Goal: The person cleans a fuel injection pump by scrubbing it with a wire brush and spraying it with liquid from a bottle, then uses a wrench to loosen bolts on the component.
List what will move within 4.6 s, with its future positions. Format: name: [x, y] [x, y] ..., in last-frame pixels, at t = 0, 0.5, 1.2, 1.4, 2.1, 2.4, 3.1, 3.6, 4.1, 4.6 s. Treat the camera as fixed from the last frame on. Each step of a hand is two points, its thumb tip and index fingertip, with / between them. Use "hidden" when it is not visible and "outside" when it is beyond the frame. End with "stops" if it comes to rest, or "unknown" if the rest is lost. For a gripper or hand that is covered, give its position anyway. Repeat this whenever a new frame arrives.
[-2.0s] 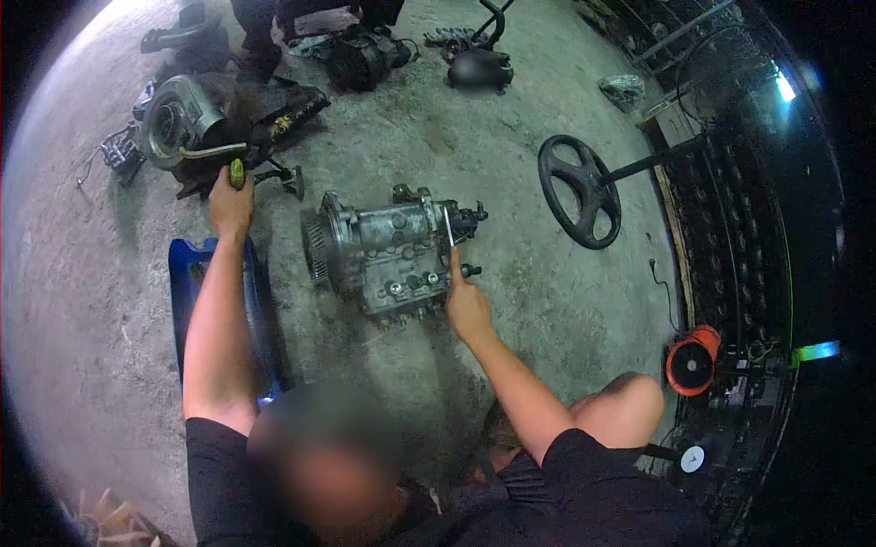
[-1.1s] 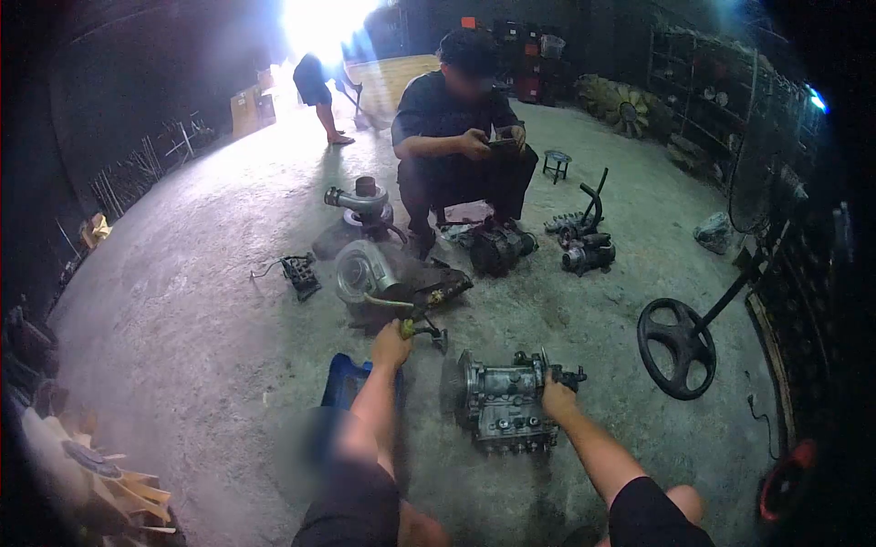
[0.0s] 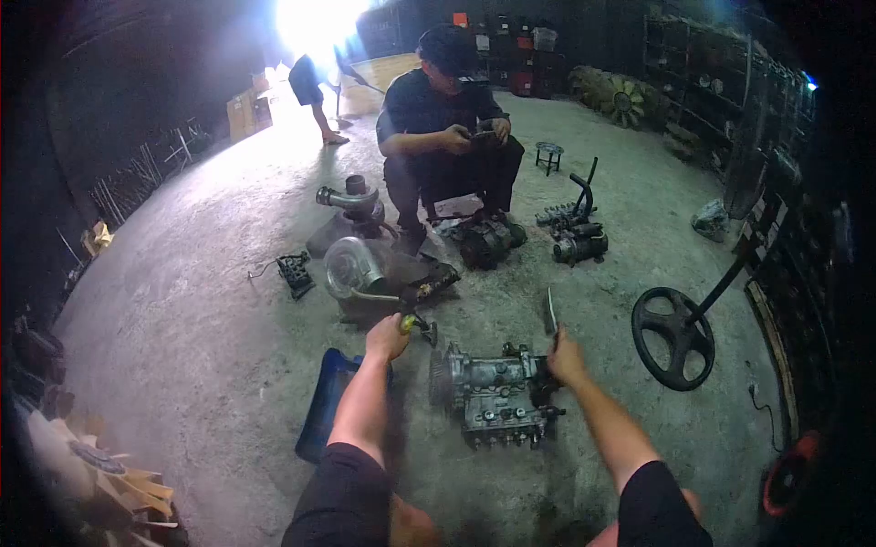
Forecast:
wire brush with red handle: [553, 315] [634, 398] [629, 377] [631, 380] [631, 383] [627, 380] [617, 378] [608, 379] [589, 339] [545, 349]
screwdriver with yellow-green handle: [407, 324] [420, 332] [399, 332] [407, 339] [399, 345] [401, 347] [397, 349] [416, 356] [417, 347] [333, 366]
left hand: [410, 331]/[400, 322] [423, 337]/[416, 326] [400, 343]/[391, 332] [409, 352]/[403, 341] [399, 359]/[394, 349] [402, 359]/[397, 350] [395, 362]/[388, 357] [413, 370]/[407, 370] [417, 357]/[413, 353] [337, 377]/[332, 377]
right hand: [552, 348]/[560, 325] [640, 394]/[646, 386] [642, 381]/[644, 378] [646, 387]/[648, 384] [644, 385]/[649, 389] [642, 383]/[648, 383] [630, 379]/[635, 379] [619, 382]/[626, 382] [602, 351]/[605, 350] [560, 365]/[562, 361]

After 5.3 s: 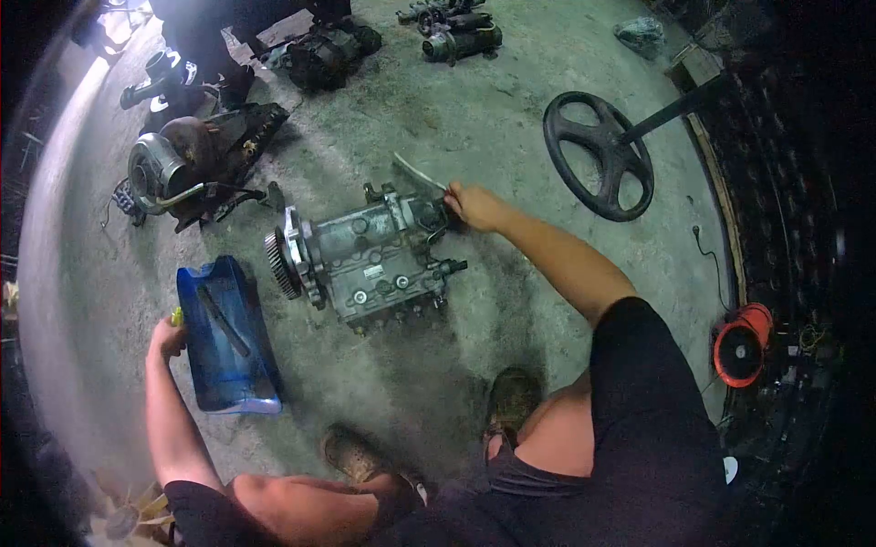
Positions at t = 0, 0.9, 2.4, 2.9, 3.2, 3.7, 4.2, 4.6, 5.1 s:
wire brush with red handle: [426, 179] [414, 174] [437, 190] [435, 195] [432, 193] [449, 187] [448, 191] [433, 193] [433, 195]
screwdriver with yellow-green handle: [177, 317] [177, 311] [177, 311] [175, 311] [173, 317] [172, 314] [174, 314] [170, 311] [158, 302]
left hand: [185, 329]/[186, 329] [184, 323]/[184, 319] [184, 325]/[184, 324] [183, 325]/[181, 323] [182, 332]/[178, 330] [181, 329]/[177, 333] [180, 326]/[181, 326] [179, 325]/[180, 332] [170, 311]/[168, 311]
right hand: [448, 202]/[454, 195] [432, 190]/[437, 187] [465, 206]/[470, 203] [469, 200]/[478, 188] [468, 194]/[475, 181] [480, 188]/[487, 180] [483, 193]/[487, 182] [470, 199]/[473, 191] [466, 199]/[473, 189]

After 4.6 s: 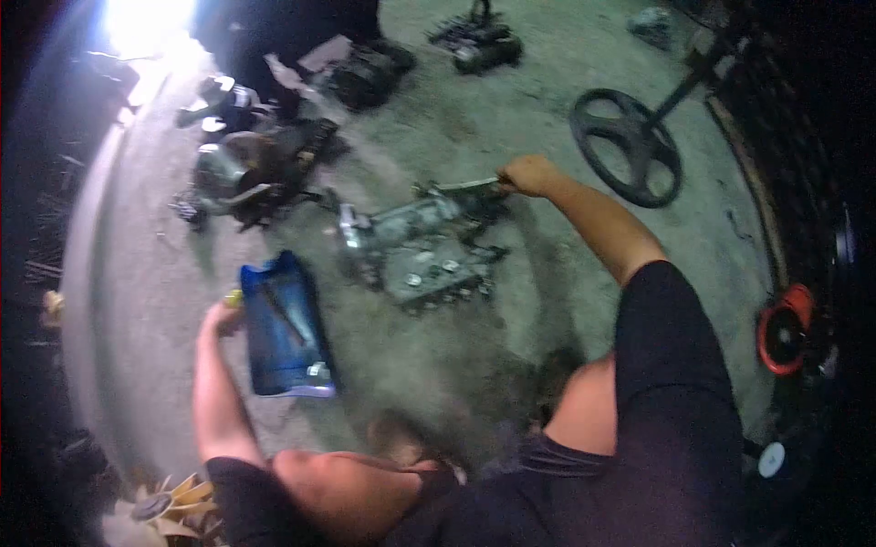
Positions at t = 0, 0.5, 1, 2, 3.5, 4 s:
wire brush with red handle: [474, 185] [474, 187] [478, 178] [457, 176] [450, 184] [478, 331]
screwdriver with yellow-green handle: [233, 298] [222, 289] [369, 187] [376, 195] stops
left hand: [241, 311]/[241, 317] [233, 297]/[231, 297] [384, 186]/[375, 165] [386, 191]/[372, 176] [383, 192]/[370, 182] [381, 196]/[368, 185]
right hand: [506, 187]/[508, 181] [503, 188]/[508, 180] [510, 180]/[514, 172] [452, 224]/[463, 187] [445, 223]/[451, 191] [473, 381]/[496, 347]

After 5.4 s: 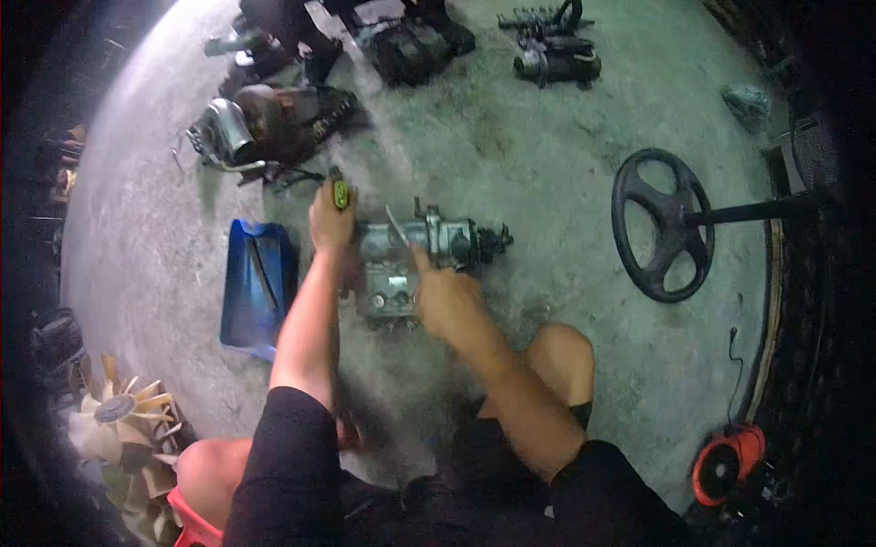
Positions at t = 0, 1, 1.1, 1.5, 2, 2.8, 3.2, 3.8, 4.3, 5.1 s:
wire brush with red handle: [401, 232] [412, 216] [405, 185] [418, 185] [389, 155] [372, 191] [387, 202] [411, 229] [382, 201] [410, 213]
right hand: [428, 295]/[422, 250] [433, 250]/[430, 217] [422, 213]/[417, 187] [433, 199]/[421, 179] [418, 177]/[403, 157] [405, 237]/[391, 201] [413, 242]/[401, 212] [433, 277]/[426, 243] [408, 240]/[396, 206] [435, 263]/[423, 226]

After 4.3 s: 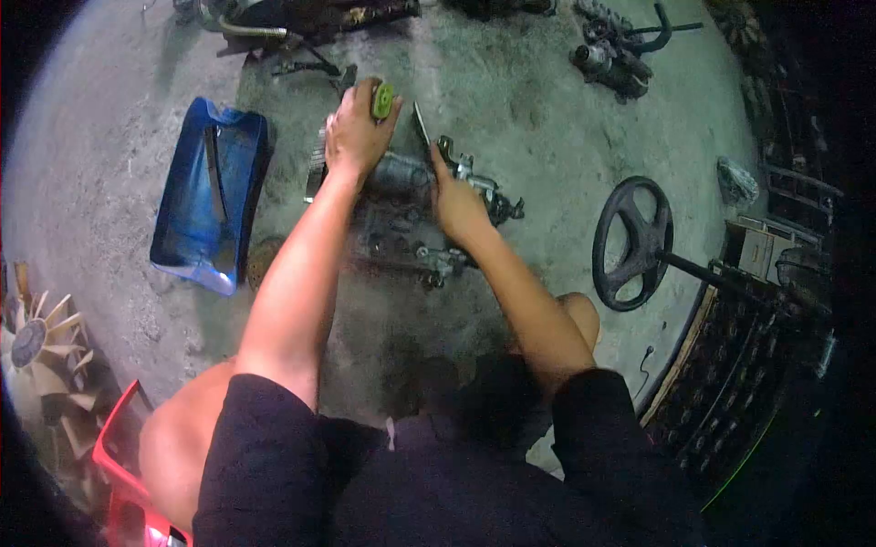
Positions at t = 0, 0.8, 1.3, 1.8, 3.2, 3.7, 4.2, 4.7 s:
wire brush with red handle: [424, 133] [449, 158] [434, 149] [441, 147] [428, 207] [547, 207] [587, 245] [604, 247]
left hand: [400, 99]/[376, 83] [399, 99]/[375, 82] [401, 101]/[379, 83] [400, 100]/[377, 82] [404, 102]/[379, 88] [403, 103]/[382, 87] [406, 107]/[390, 91] [411, 109]/[394, 95]
right hand: [440, 189]/[441, 146] [460, 222]/[462, 178] [441, 214]/[447, 171] [449, 212]/[457, 170] [432, 266]/[446, 224] [546, 263]/[560, 229] [578, 307]/[587, 279] [593, 304]/[601, 278]

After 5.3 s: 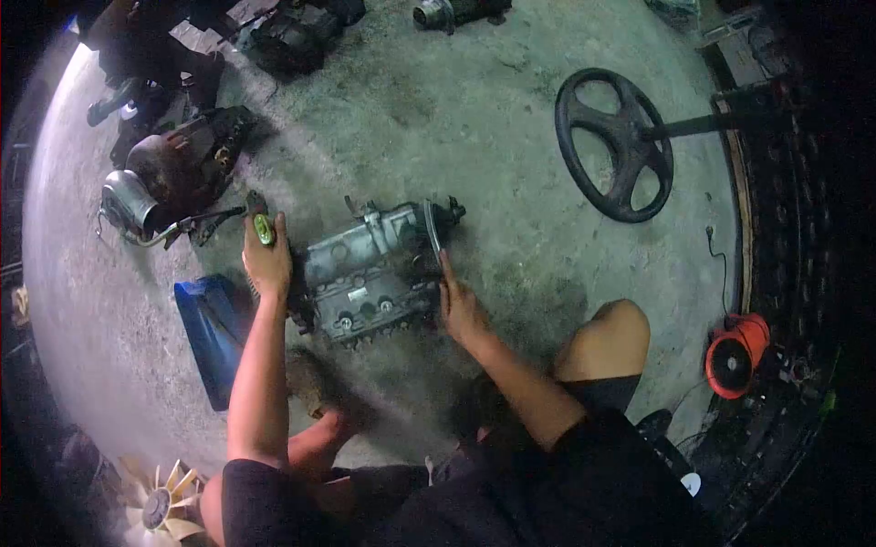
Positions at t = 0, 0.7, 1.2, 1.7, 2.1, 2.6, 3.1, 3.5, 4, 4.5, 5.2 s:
wire brush with red handle: [434, 235] [426, 220] [436, 237] [434, 194] [429, 184] [400, 159] [414, 186] [408, 174] [402, 196] [376, 190] [376, 198]
right hand: [440, 288]/[446, 251] [444, 281]/[446, 245] [447, 275]/[449, 241] [450, 241]/[449, 206] [455, 224]/[444, 193] [438, 198]/[421, 165] [450, 225]/[440, 193] [435, 194]/[423, 171] [416, 204]/[410, 192] [391, 189]/[391, 181] [385, 185]/[389, 184]

